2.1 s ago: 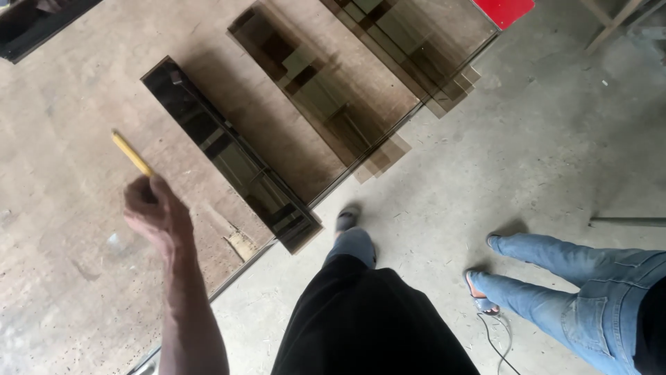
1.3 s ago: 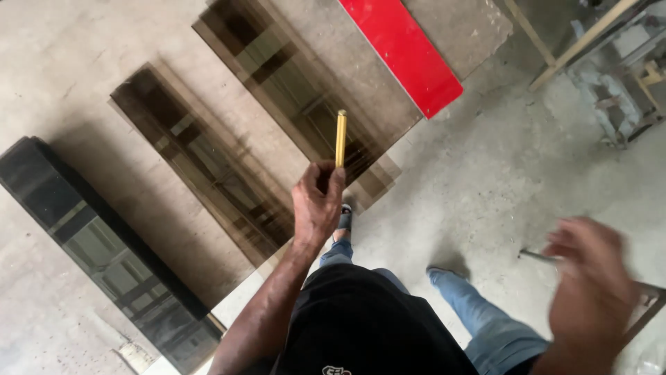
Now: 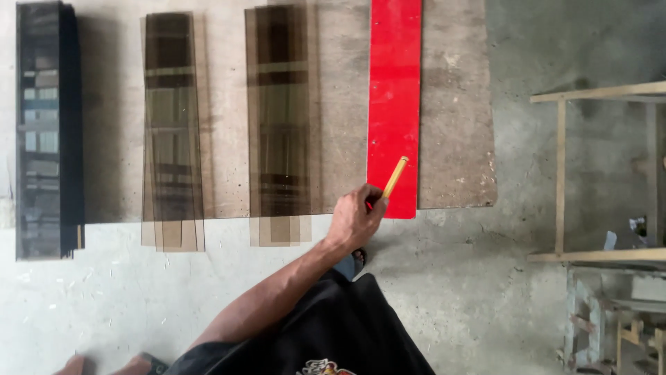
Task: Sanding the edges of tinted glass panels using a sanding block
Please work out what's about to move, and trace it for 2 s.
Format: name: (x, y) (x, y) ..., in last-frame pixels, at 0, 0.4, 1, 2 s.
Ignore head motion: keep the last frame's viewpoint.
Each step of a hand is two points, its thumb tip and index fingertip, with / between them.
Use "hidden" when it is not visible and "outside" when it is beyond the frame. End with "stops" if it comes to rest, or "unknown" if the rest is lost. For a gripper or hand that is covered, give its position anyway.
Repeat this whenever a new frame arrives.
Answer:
yellow-handled glass cutter: (393, 180) (421, 155) (435, 126) (521, 134)
left hand: (385, 201)/(381, 197) (417, 172)/(416, 175) (434, 147)/(429, 146) (516, 152)/(512, 159)

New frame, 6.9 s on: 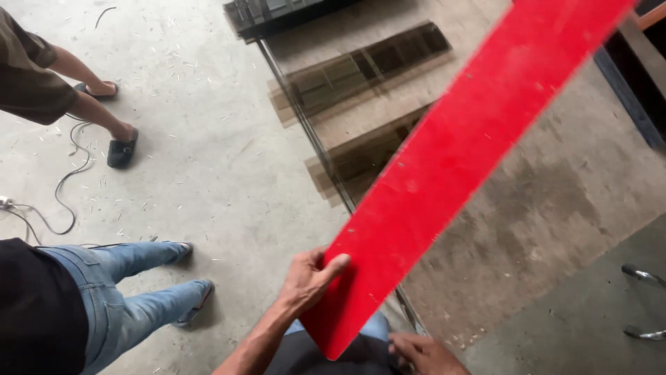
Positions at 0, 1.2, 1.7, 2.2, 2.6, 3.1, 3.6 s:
long red panel: (463, 151) outside outside outside outside outside outside
left hand: (344, 255)/(344, 265) (109, 12)/(125, 34) outside outside outside outside outside
right hand: (387, 329)/(379, 328) (248, 91)/(255, 95) outside/(140, 8) outside outside outside outside

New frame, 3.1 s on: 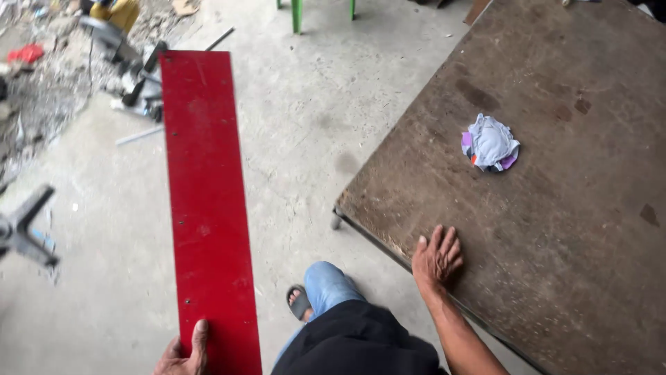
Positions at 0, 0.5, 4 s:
long red panel: (209, 214) (269, 75) outside
left hand: (201, 319)/(204, 345) (221, 118)/(209, 144) outside
right hand: (423, 238)/(440, 227) (427, 252)/(442, 239) outside

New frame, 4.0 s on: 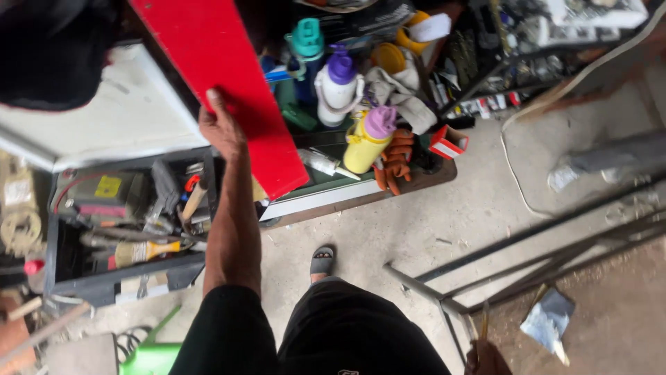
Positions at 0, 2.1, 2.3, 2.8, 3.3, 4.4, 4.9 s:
yellow-handled glass cutter: (484, 331) outside outside outside outside outside outside
left hand: (209, 95)/(226, 111) outside outside outside outside outside outside
right hand: (479, 345)/(469, 354) outside outside outside outside unknown

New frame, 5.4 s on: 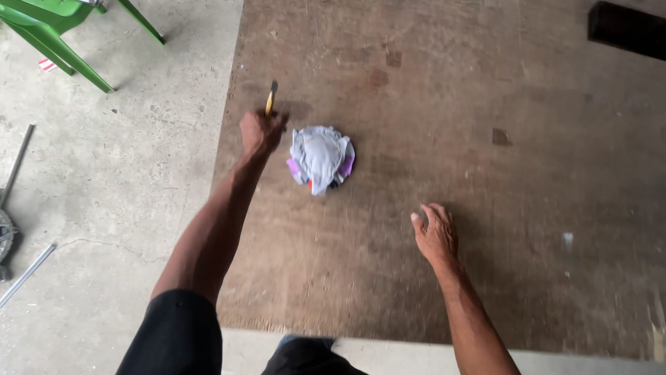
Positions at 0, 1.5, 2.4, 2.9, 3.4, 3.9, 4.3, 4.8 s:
yellow-handled glass cutter: (270, 103) hidden (558, 210) outside outside outside outside outside
dark gray sandpaper sanding block: hidden outside (631, 250) outside outside outside outside outside
left hand: (286, 115)/(280, 119) outside (578, 245)/(558, 237) outside outside outside outside outside
right hand: (416, 218)/(423, 209) (426, 186)/(437, 176) (620, 266)/(619, 278) outside outside outside outside outside

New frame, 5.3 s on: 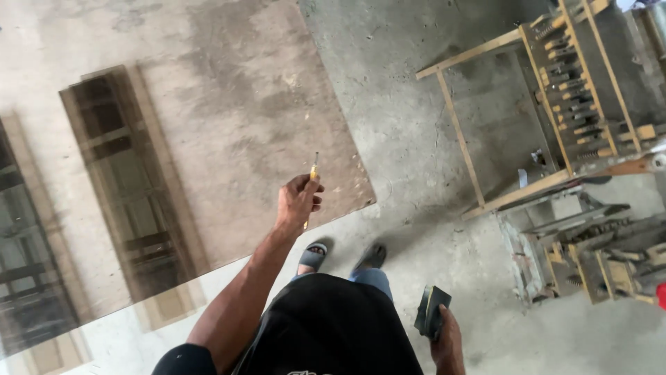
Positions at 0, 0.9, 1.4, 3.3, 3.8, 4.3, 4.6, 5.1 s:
yellow-handled glass cutter: (313, 179) (381, 119) (347, 82) outside outside outside outside hidden
dark gray sandpaper sanding block: (432, 311) (497, 169) (469, 89) hidden hidden outside outside outside
left hand: (316, 177)/(321, 180) (364, 124)/(364, 131) (334, 90)/(333, 95) outside outside outside outside outside
right hand: (431, 326)/(443, 303) (499, 162)/(498, 169) (472, 80)/(472, 81) unknown

